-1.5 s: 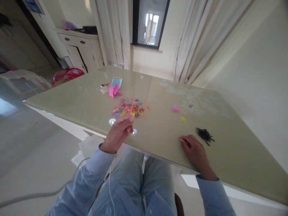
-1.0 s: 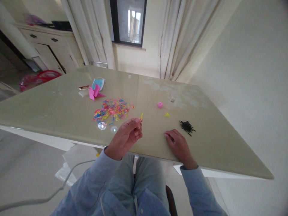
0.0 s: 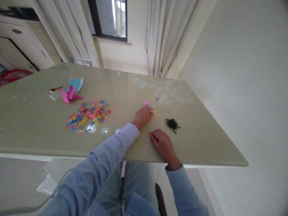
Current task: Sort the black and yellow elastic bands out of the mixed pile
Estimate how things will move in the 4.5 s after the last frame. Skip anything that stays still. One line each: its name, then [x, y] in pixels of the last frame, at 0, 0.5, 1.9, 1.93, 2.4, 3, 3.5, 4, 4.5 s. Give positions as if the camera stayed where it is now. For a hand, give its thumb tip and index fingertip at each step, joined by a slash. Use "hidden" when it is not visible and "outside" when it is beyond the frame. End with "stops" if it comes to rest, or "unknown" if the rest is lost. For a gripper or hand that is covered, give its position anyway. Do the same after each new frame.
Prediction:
yellow elastic band: hidden hidden [96, 116] [96, 115] [114, 124] [158, 124] [154, 114] [152, 113] hidden
left hand: [153, 112]/[153, 113] [127, 132]/[130, 133] [120, 143]/[124, 141] [120, 143]/[124, 141] [119, 143]/[123, 141] [118, 141]/[121, 141] [118, 139]/[121, 139] [118, 139]/[121, 140] [100, 130]/[103, 128]
right hand: [151, 135]/[148, 136] [150, 133]/[149, 134] [95, 119]/[98, 119] [96, 119]/[99, 119] [117, 125]/[117, 126] [158, 126]/[157, 125] [157, 115]/[156, 116] [155, 115]/[154, 115] [139, 127]/[139, 128]

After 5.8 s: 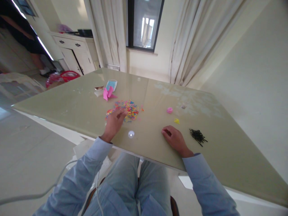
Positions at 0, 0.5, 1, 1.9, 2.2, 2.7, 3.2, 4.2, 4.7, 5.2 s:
yellow elastic band: hidden hidden [126, 116] [166, 125] [176, 119] [179, 120] hidden hidden hidden hidden
left hand: [126, 112]/[126, 117] [120, 114]/[121, 115] [128, 115]/[127, 118] [167, 126]/[162, 129] [176, 121]/[174, 124] [178, 118]/[178, 120] [174, 118]/[174, 119] [144, 136]/[146, 138] stops
right hand: [163, 131]/[163, 133] [164, 131]/[163, 132] [164, 131]/[163, 133] [163, 132]/[162, 133] [163, 132]/[162, 134] [163, 134]/[161, 134] [162, 133]/[161, 135] [139, 120]/[137, 118] [138, 118]/[137, 117] [141, 116]/[143, 116]

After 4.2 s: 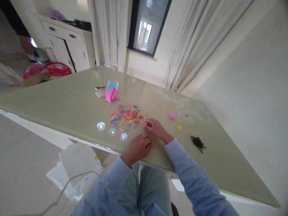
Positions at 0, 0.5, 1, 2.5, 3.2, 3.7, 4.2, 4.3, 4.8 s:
yellow elastic band: hidden [142, 122] [149, 122] [183, 127] hidden hidden hidden hidden hidden
left hand: [151, 143]/[153, 145] [151, 143]/[153, 145] [150, 142]/[153, 144] [150, 140]/[151, 141] [150, 140]/[151, 141] [128, 121]/[129, 121] [128, 120]/[128, 122] [128, 120]/[128, 121] [126, 118]/[125, 122]
right hand: [145, 126]/[142, 123] [143, 124]/[141, 122] [150, 123]/[151, 123] [185, 127]/[184, 128] [175, 141]/[172, 141] stops

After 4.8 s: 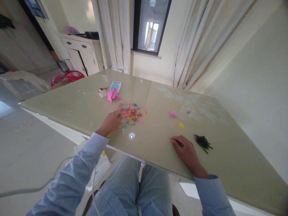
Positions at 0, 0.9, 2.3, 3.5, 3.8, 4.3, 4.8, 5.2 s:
yellow elastic band: [123, 113] [172, 129] hidden hidden hidden hidden hidden hidden
orange-pink elastic band: [146, 113] [146, 113] [146, 113] [146, 113] [146, 113] [141, 113] stops
left hand: [123, 115]/[123, 119] [174, 129]/[170, 132] [150, 140]/[152, 142] [148, 135]/[151, 136] [148, 135]/[151, 136] [140, 117]/[141, 115] [136, 114]/[137, 115] [137, 118]/[139, 115]
right hand: [173, 140]/[171, 141] [173, 140]/[170, 141] [172, 137]/[169, 137] [149, 113]/[148, 115] [149, 113]/[148, 116] [145, 112]/[146, 116] [145, 114]/[145, 118] [150, 115]/[151, 119]

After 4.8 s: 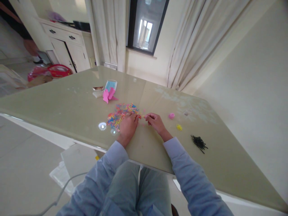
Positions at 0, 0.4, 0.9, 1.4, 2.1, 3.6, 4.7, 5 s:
yellow elastic band: [144, 117] [150, 118] [174, 126] [191, 133] [206, 138] hidden hidden hidden
left hand: [136, 116]/[137, 118] [137, 121]/[139, 117] [154, 143]/[156, 144] [153, 140]/[154, 142] [153, 141]/[154, 142] [137, 127]/[138, 126] [137, 120]/[136, 122] [137, 119]/[136, 122]
right hand: [146, 116]/[146, 120] [153, 118]/[153, 122] [180, 128]/[175, 131] [196, 135]/[190, 139] [213, 141]/[206, 144] [175, 141]/[172, 140] stops

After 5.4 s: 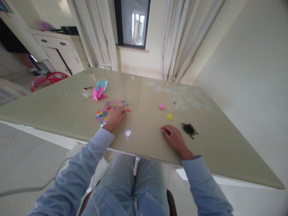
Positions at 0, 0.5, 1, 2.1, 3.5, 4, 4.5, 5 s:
yellow elastic band: [127, 111] [134, 114] [150, 119] hidden hidden hidden hidden hidden
yellow elastic band: hidden hidden hidden hidden [130, 104] [130, 105] [138, 111] [153, 121]
left hand: [126, 112]/[126, 115] [134, 116]/[129, 121] [150, 121]/[145, 127] [162, 117]/[163, 118] [138, 129]/[142, 129] [139, 128]/[142, 129] [138, 128]/[141, 129] [138, 127]/[140, 128]
right hand: [163, 130]/[161, 130] [163, 130]/[161, 130] [162, 130]/[160, 129] [162, 131]/[159, 130] [132, 104]/[131, 106] [132, 105]/[133, 107] [135, 110]/[137, 111] [149, 123]/[150, 123]

